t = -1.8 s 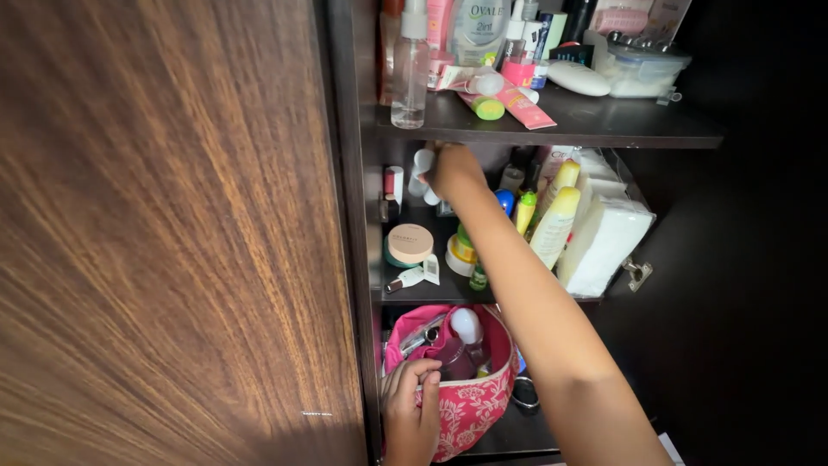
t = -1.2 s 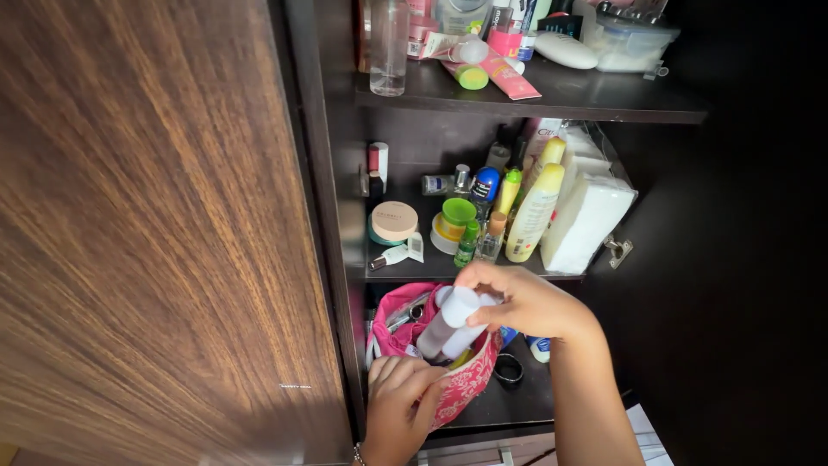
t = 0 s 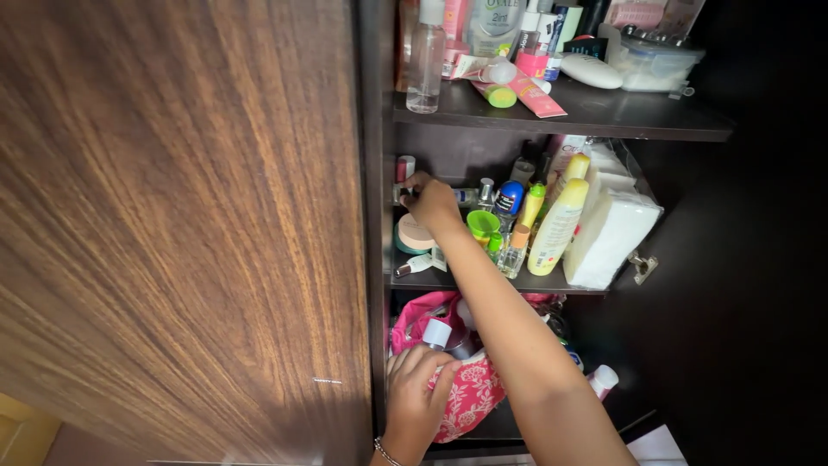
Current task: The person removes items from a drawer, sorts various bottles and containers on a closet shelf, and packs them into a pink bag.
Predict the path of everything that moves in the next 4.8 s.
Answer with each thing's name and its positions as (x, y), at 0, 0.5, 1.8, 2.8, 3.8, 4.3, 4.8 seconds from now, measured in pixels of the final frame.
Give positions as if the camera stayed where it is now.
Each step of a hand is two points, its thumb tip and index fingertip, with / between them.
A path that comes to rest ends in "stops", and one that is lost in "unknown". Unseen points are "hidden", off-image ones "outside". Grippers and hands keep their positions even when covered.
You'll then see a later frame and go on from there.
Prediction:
pink floral toiletry bag: (450, 366) (445, 363) (455, 362) (461, 374) stops
dark lipstick tubes: (406, 197) (408, 195) (453, 299) (447, 394) (446, 396) (436, 407) (429, 411)
left hand: (455, 364)/(449, 364) (453, 360)/(447, 360) (441, 377)/(442, 379) (427, 431)/(416, 414) (421, 410)/(421, 410) (420, 405)/(418, 409) (411, 414)/(409, 423)
right hand: (403, 199)/(408, 185) (404, 200)/(407, 183) (461, 302)/(459, 281) (453, 402)/(441, 378) (453, 396)/(446, 370) (438, 425)/(425, 402) (440, 422)/(432, 406)

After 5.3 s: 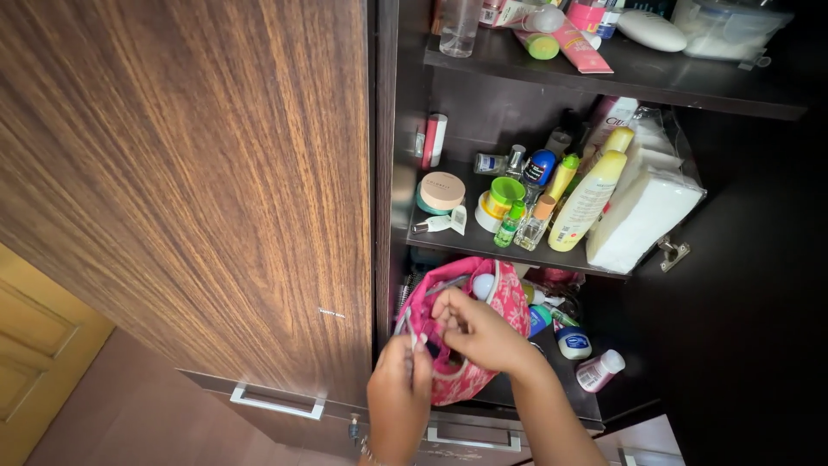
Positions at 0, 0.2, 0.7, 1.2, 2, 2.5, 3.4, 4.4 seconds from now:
pink floral toiletry bag: (463, 329) (465, 326) (469, 322) (470, 325) (467, 329) (470, 334) (465, 327) (449, 317)
small green bottle: (510, 224) (510, 224) (514, 218) (504, 242) (484, 331) (484, 331) (484, 331) hidden
yellow jar with green lid: (505, 197) (505, 197) (505, 197) (505, 197) (505, 197) (510, 194) (446, 303) (446, 303)
left hand: (421, 347)/(418, 350) (430, 323)/(428, 321) (440, 331)/(426, 307) (483, 396)/(456, 334) (456, 378)/(469, 363) (452, 373)/(463, 359) (477, 358)/(464, 351) (459, 324)/(449, 322)
right hand: (442, 339)/(437, 324) (449, 320)/(450, 310) (526, 216)/(532, 201) (508, 235)/(524, 223) (490, 320)/(499, 305) (498, 205)/(514, 189) (477, 327)/(474, 322) (555, 148)/(561, 143)

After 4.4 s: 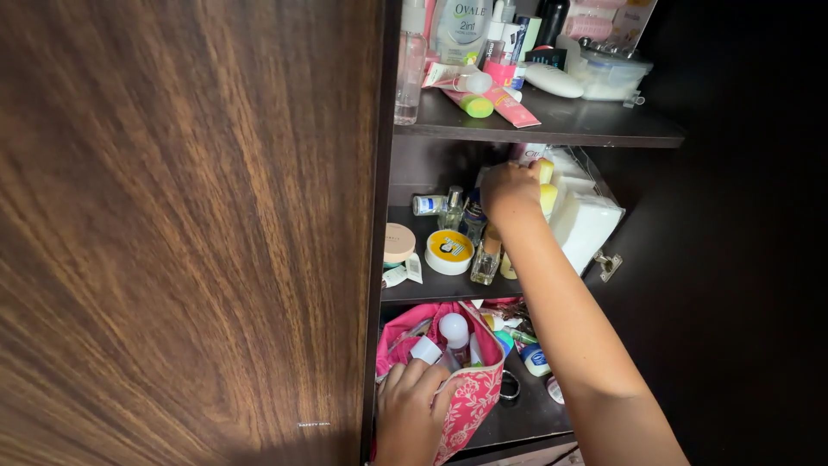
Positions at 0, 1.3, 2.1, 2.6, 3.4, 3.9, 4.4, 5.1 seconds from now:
pink floral toiletry bag: (444, 375) (448, 370) (453, 368) (456, 373) (459, 364) (457, 362) (452, 368) (450, 369)
yellow bottle with green cap: hidden (473, 338) (479, 357) (479, 357) (479, 357) (475, 382) (463, 381) (478, 369)
left hand: (457, 381)/(445, 381) (471, 399)/(464, 387) (472, 405)/(462, 397) (464, 403)/(451, 397) (455, 368)/(447, 363) (434, 390)/(438, 365) (433, 411)/(436, 377) (423, 409)/(429, 382)
right hand: (497, 188)/(500, 182) (469, 341)/(466, 331) (463, 321)/(479, 312) (501, 301)/(496, 306) (521, 305)/(517, 311) (486, 385)/(461, 362) (470, 407)/(452, 369) (463, 348)/(453, 349)

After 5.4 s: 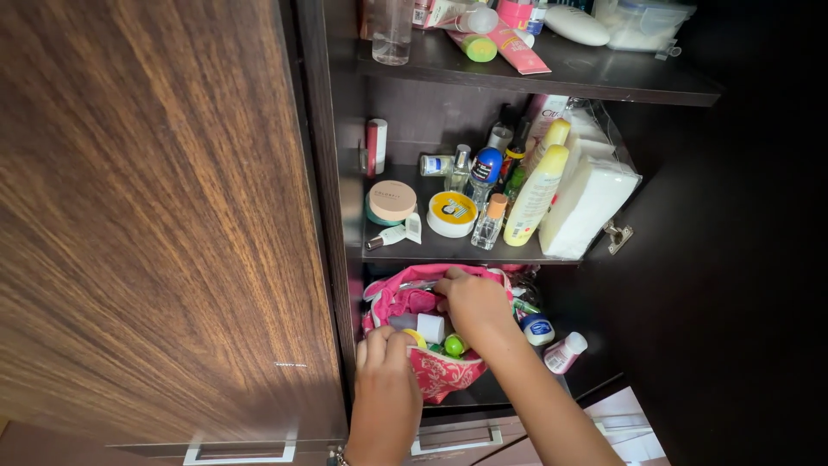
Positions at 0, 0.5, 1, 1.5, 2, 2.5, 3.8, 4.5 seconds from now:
glass perfume bottle with silver cap: (458, 171) (458, 171) hidden hidden hidden (446, 287) (432, 311) (463, 340)
left hand: (402, 365)/(410, 339) (399, 365)/(407, 337) (396, 337)/(401, 319) (404, 329)/(412, 313) (405, 329)/(414, 312) (424, 348)/(429, 335) (430, 360)/(425, 355) (415, 349)/(417, 340)
right hand: (446, 303)/(444, 296) (441, 284)/(437, 280) (443, 167)/(446, 149) (444, 157)/(451, 150) (445, 161)/(447, 132) (450, 299)/(459, 272) (432, 325)/(428, 294) (490, 268)/(506, 268)

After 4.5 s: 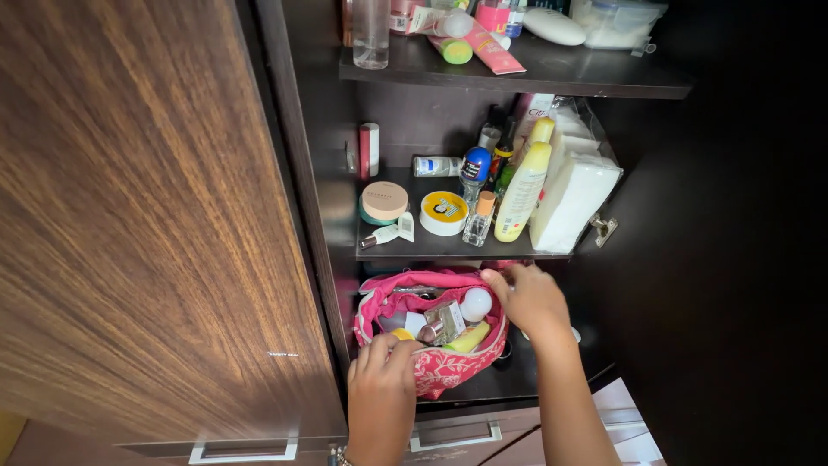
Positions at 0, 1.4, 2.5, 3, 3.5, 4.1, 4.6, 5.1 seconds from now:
pink floral toiletry bag: (432, 333) (453, 345) (465, 362) (454, 330) (441, 323) (443, 326) (451, 326) (449, 328)
left hand: (412, 356)/(415, 347) (416, 378)/(419, 368) (421, 378)/(425, 367) (411, 330)/(413, 311) (497, 315)/(510, 293) (510, 284)/(502, 284) (517, 279)/(511, 280) (502, 307)/(516, 292)
right hand: (486, 272)/(502, 271) (518, 356)/(536, 297) (541, 390)/(530, 376) (503, 339)/(499, 312) (490, 302)/(492, 284) (522, 309)/(517, 283) (548, 329)/(549, 326) (505, 361)/(509, 359)

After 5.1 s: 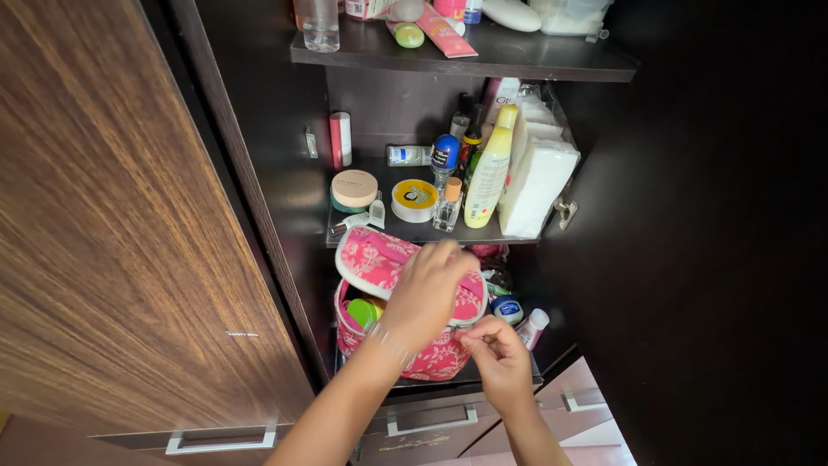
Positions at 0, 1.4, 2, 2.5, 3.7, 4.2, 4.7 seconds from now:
pink floral toiletry bag: (410, 308) (414, 306) (417, 312) (428, 312) (433, 337) (429, 375) (451, 438)
left hand: (457, 285)/(470, 270) (368, 323)/(372, 308) (372, 321)/(368, 318) (392, 313)/(390, 312) (371, 272)/(373, 275) (403, 286)/(404, 289) (417, 398)/(406, 371)
right hand: (466, 339)/(469, 337) (396, 336)/(398, 316) (389, 331)/(389, 321) (401, 327)/(409, 310) (432, 305)/(439, 302) (463, 306)/(451, 300) (509, 374)/(506, 353)

